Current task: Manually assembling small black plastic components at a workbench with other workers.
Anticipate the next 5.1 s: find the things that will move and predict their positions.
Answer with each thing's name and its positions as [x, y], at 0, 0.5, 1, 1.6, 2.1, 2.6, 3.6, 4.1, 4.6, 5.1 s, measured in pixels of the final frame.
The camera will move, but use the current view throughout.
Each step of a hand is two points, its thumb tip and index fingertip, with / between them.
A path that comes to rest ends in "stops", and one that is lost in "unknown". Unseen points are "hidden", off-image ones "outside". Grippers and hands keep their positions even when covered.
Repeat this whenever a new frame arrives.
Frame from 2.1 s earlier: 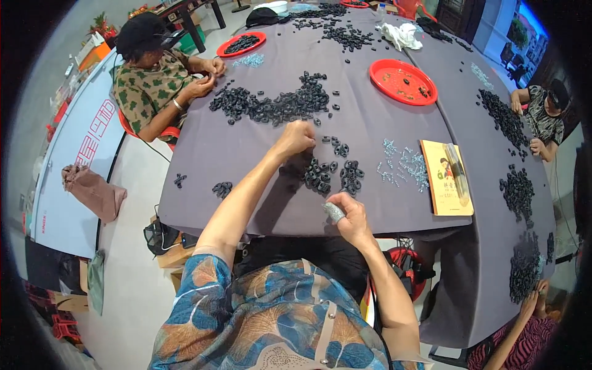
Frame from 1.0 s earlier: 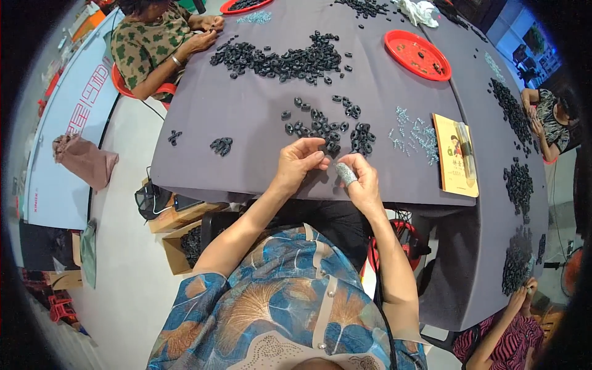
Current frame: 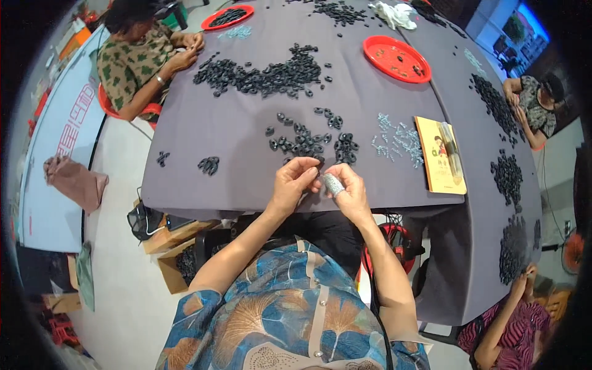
right hand: [333, 181]/[327, 176] [336, 175]/[331, 181] [340, 168]/[336, 180] [415, 158]/[406, 170] [368, 163]/[369, 164] [371, 162]/[370, 160] [340, 183]/[338, 179] [350, 166]/[351, 162] [347, 110]/[349, 112] [334, 116]/[334, 113]

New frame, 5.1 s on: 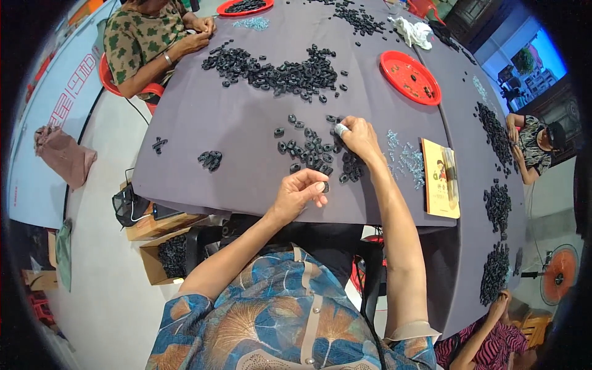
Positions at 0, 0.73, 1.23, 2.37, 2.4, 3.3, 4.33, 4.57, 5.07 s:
black oval plastic piece: [325, 187] [323, 181] [333, 185] [346, 192] [345, 192] [340, 192] [326, 180] [327, 184] [329, 185]
left hand: [321, 185]/[326, 179] [318, 180]/[322, 172] [330, 184]/[333, 176] [340, 187]/[343, 185] [340, 187]/[343, 185] [336, 187]/[339, 186] [321, 174]/[324, 170] [323, 177]/[327, 175] [325, 180]/[330, 177]
right hand: [345, 127]/[344, 123] [359, 150]/[352, 145] [370, 188]/[360, 180] [353, 198]/[356, 194] [353, 199]/[356, 194] [343, 199]/[347, 196] [398, 184]/[398, 174] [380, 171]/[377, 160] [356, 142]/[355, 138]

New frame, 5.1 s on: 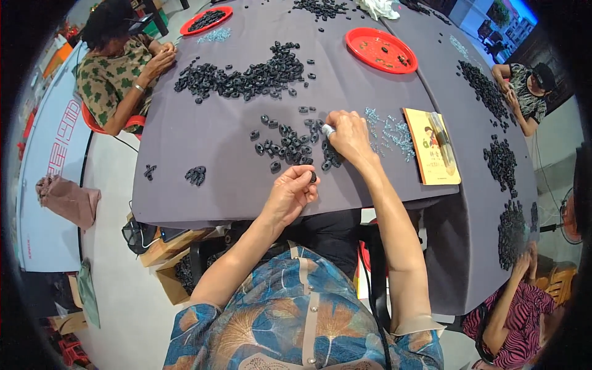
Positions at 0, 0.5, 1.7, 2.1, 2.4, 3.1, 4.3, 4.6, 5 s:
right hand: [333, 128]/[332, 123] [327, 126]/[327, 122] [331, 128]/[325, 117] [336, 122]/[330, 114] [338, 121]/[336, 116] [375, 96]/[374, 96] [327, 187]/[323, 177] stops

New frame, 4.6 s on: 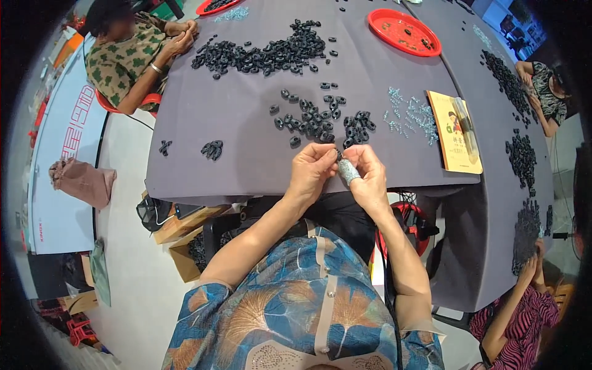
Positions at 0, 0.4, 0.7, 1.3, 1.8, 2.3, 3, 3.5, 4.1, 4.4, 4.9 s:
right hand: [348, 167]/[346, 154] [348, 164]/[349, 154] [347, 164]/[345, 153] [345, 164]/[344, 164] [342, 162]/[343, 161] [347, 166]/[344, 160] [343, 163]/[341, 162] [343, 159]/[342, 155] [336, 168]/[335, 149] [336, 167]/[335, 151] [340, 169]/[338, 146]

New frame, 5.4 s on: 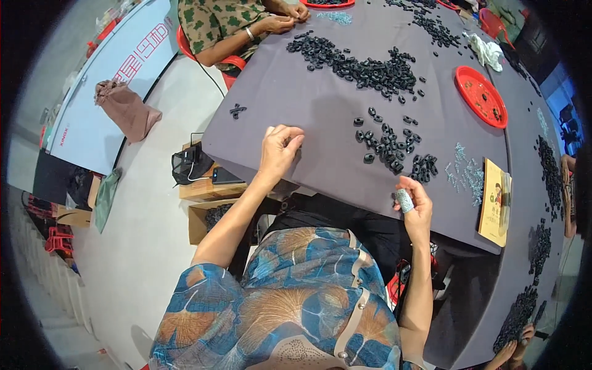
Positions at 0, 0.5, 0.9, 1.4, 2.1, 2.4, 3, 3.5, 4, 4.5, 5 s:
small light blue pin: hidden hidden hidden hidden hidden hidden hidden hidden [443, 181] [402, 186] [410, 182]
left hand: [301, 138]/[301, 133] [311, 142]/[301, 123] [306, 135]/[301, 129] [214, 170]/[217, 172] [209, 181]/[209, 181] [250, 165]/[251, 161] [355, 185]/[358, 183] [360, 184]/[361, 182] [359, 185]/[360, 182] [398, 182]/[400, 182] [409, 179]/[407, 186]
right hand: [400, 193]/[400, 178] [401, 193]/[400, 180] [398, 194]/[397, 182] [405, 192]/[403, 180] [396, 198]/[395, 184] [425, 197]/[425, 189] [457, 197]/[458, 188] [459, 202]/[464, 191] [444, 187]/[447, 181] [410, 199]/[409, 187] [415, 196]/[414, 187]

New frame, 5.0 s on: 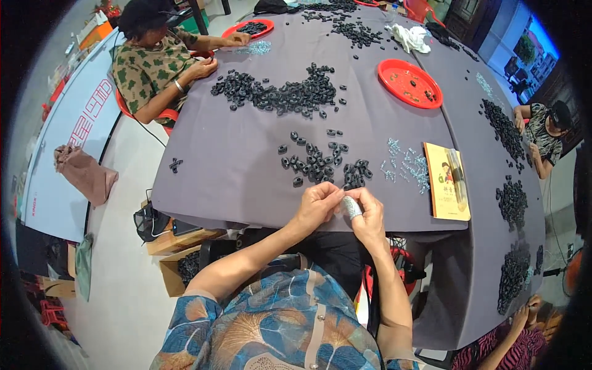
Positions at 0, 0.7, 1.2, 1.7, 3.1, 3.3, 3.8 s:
left hand: [341, 190]/[342, 197] [319, 112]/[321, 109] [319, 134]/[322, 128] [329, 139]/[332, 133] [333, 203]/[333, 189] stops
right hand: [352, 203]/[349, 195] [380, 193]/[380, 187] [379, 194]/[378, 187] [377, 194]/[377, 186] [354, 207]/[349, 193] [355, 209]/[347, 196] [353, 210]/[345, 198]

